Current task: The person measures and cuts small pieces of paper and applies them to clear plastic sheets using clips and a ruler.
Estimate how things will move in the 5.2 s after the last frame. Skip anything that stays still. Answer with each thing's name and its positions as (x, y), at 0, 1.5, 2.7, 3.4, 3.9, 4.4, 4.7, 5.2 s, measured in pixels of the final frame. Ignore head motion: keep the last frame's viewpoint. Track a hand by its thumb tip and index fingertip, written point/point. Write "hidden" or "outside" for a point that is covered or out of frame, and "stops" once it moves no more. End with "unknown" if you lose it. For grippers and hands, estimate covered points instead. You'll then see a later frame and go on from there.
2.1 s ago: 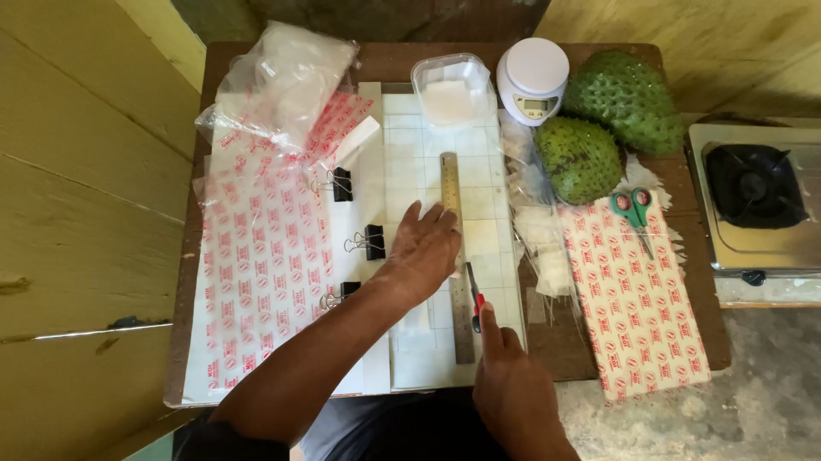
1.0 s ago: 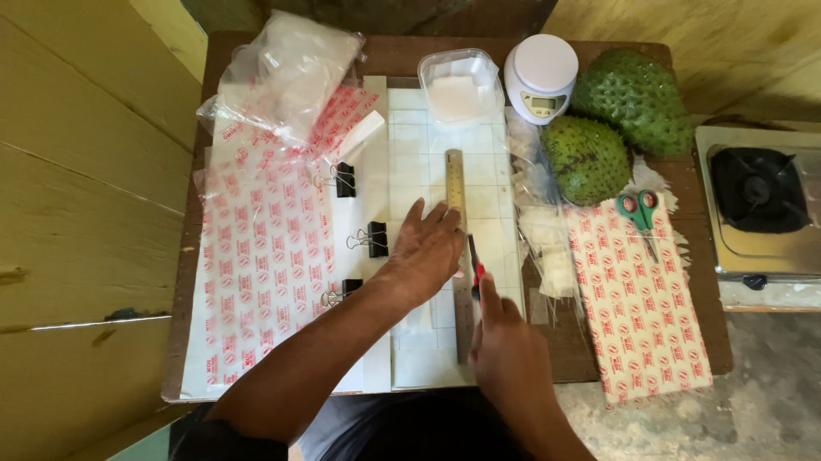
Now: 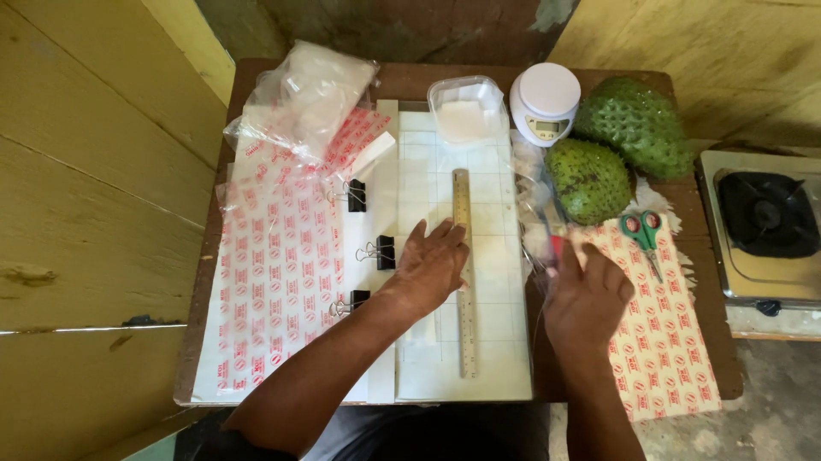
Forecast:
metal ruler: (466, 271) (466, 273) (468, 273) (483, 264) (541, 278) (612, 311) (608, 299) (598, 267)
red utility knife: (557, 246) hidden (584, 273) stops
black binder clip: (385, 252) (385, 252) (391, 254) (388, 251) (396, 252) (413, 266) (428, 243) (420, 229)
stack of translucent plastic strips: hidden hidden (432, 250) (435, 253) (439, 253) (458, 252) (472, 238) (462, 225)
left hand: (464, 283)/(461, 253) (469, 257)/(471, 262) (408, 274)/(406, 214) (386, 270)/(399, 223) (399, 271)/(406, 224) (425, 284)/(419, 237) (436, 261)/(440, 213) (420, 246)/(433, 200)
right hand: (555, 273)/(566, 242) (462, 106)/(473, 75) (453, 415)/(464, 342) (513, 365)/(505, 343) (604, 397)/(606, 334) (664, 370)/(648, 363) (671, 392)/(658, 356) (704, 382)/(687, 370)

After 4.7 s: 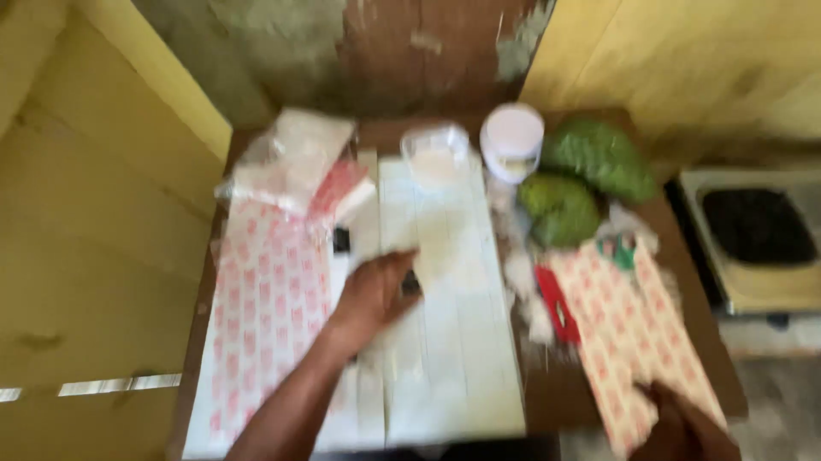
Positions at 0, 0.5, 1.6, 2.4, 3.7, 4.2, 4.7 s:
metal ruler: (588, 324) (558, 292) (548, 280) (546, 288) (515, 276) (518, 279) (508, 279)
black binder clip: (409, 282) (402, 269) (414, 279) (408, 271) (399, 260) stops
stack of translucent plastic strips: (449, 274) (440, 262) (451, 263) (449, 264) (440, 258) stops
left hand: (417, 299)/(416, 253) (403, 286)/(410, 241) (438, 267)/(422, 265) (412, 288)/(412, 248) (400, 280)/(402, 230) stops
right hand: (665, 417)/(648, 380) (670, 399)/(652, 388) (658, 390)/(653, 381) (655, 404)/(653, 397) (591, 374)/(587, 362) (587, 370)/(582, 359) (563, 374)/(553, 355)

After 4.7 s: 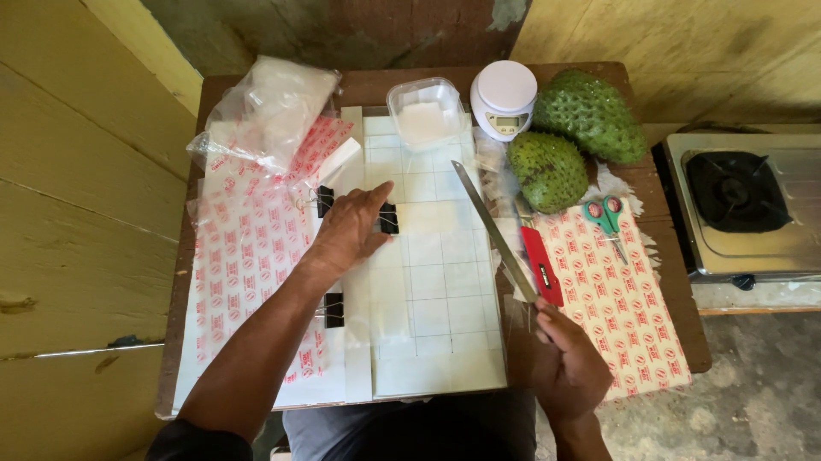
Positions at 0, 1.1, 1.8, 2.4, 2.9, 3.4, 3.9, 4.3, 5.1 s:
metal ruler: (499, 239) (498, 239) (454, 257) (436, 268) stops
left hand: (388, 240)/(389, 186) (388, 239)/(389, 186) (386, 239)/(391, 189) (385, 238)/(393, 190) (414, 243)/(402, 244) (394, 230)/(395, 249) (413, 231)/(408, 236) stops
right hand: (549, 331)/(540, 313) (552, 325)/(544, 309) (458, 359)/(461, 334) (434, 373)/(446, 343) (428, 304)/(439, 273) (429, 305)/(439, 271) (429, 307)/(437, 273) (431, 315)/(434, 275) (431, 308)/(436, 271)

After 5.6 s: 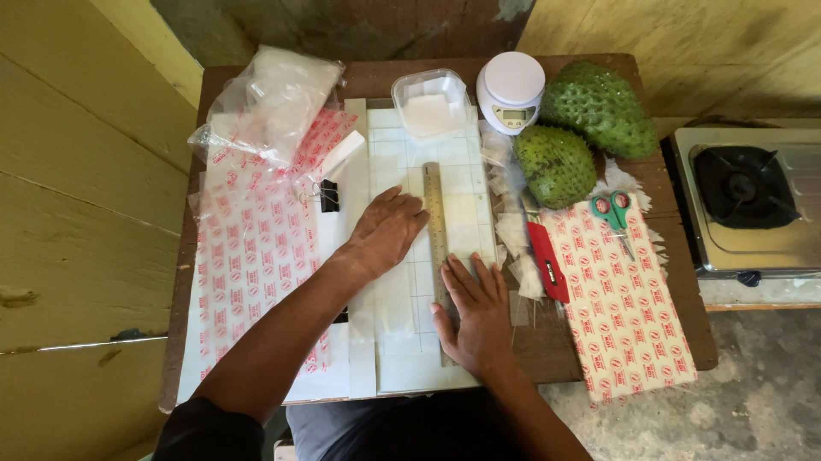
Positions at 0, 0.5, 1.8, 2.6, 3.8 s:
left hand: (417, 224)/(416, 227) (418, 226)/(416, 226) (420, 223)/(419, 223) (416, 228)/(414, 229) (435, 252)/(426, 223)

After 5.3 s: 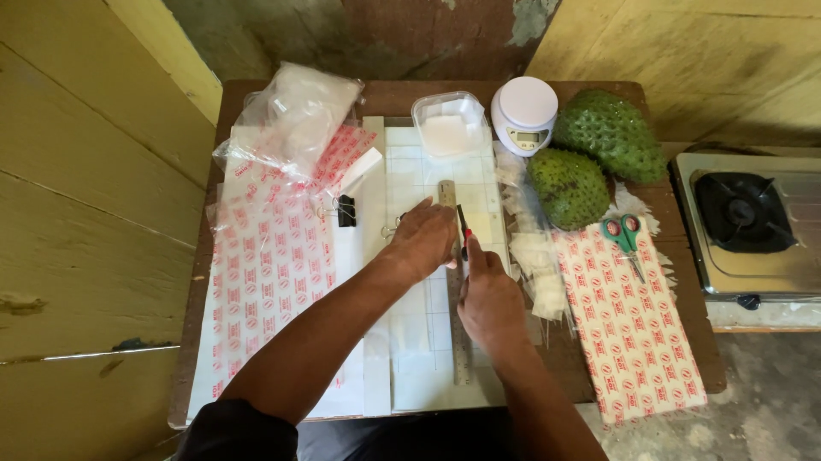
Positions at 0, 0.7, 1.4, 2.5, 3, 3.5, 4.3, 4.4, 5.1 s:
red utility knife: (468, 243) (469, 268) (474, 241) (525, 278) hidden hidden (542, 286) stops
left hand: (453, 267)/(445, 232) (448, 263)/(445, 242) (451, 266)/(444, 245) (453, 270)/(435, 254) (448, 264)/(442, 242) (452, 266)/(448, 233) (451, 267)/(446, 239) (449, 260)/(450, 236) (453, 251)/(462, 244)
right hand: (474, 279)/(471, 243) (478, 316)/(472, 274) (479, 279)/(477, 243) (530, 307)/(540, 276) (531, 276)/(536, 239) (476, 244)/(468, 216) (482, 221)/(476, 225) (478, 182)/(478, 181) (461, 108)/(451, 87)

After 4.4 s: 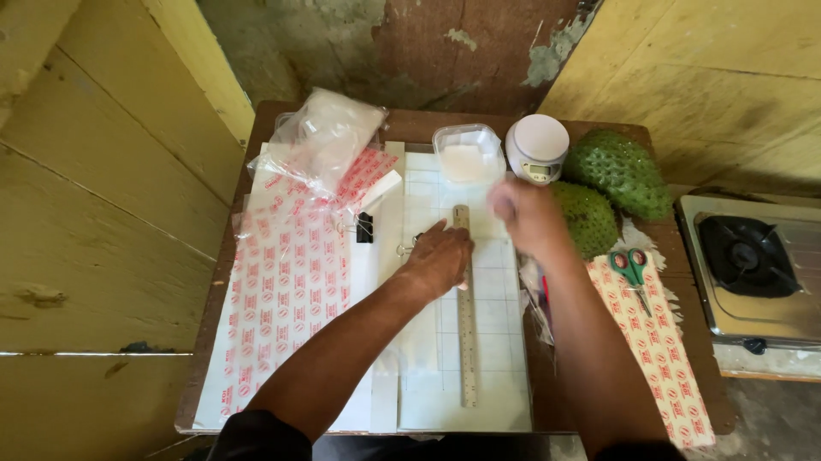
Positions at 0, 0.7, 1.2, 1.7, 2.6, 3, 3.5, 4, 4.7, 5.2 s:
metal ruler: (466, 303) (466, 304) (463, 304) (473, 287) (557, 267) (555, 256) (537, 256) (516, 197) (503, 194) (493, 196)
black binder clip: (418, 241) (418, 241) (420, 245) (422, 249) (496, 278) (493, 269) (502, 277) (503, 278) (501, 276) (496, 280)
left hand: (461, 282)/(463, 259) (465, 273)/(475, 267) (457, 257)/(470, 224) (429, 243)/(412, 234) (497, 263)/(494, 270) (488, 287)/(474, 250) (498, 299)/(499, 234) (461, 343)/(458, 308) (488, 373)/(479, 320) (495, 384)/(479, 323)
right hand: (494, 208)/(494, 207) (481, 139)/(473, 119) (459, 302)/(481, 281) (501, 345)/(527, 317) (576, 351)/(581, 350) (559, 344)/(570, 328) (546, 342)/(558, 323) (516, 289)/(517, 257) (514, 280)/(518, 261) (502, 276)/(508, 267)

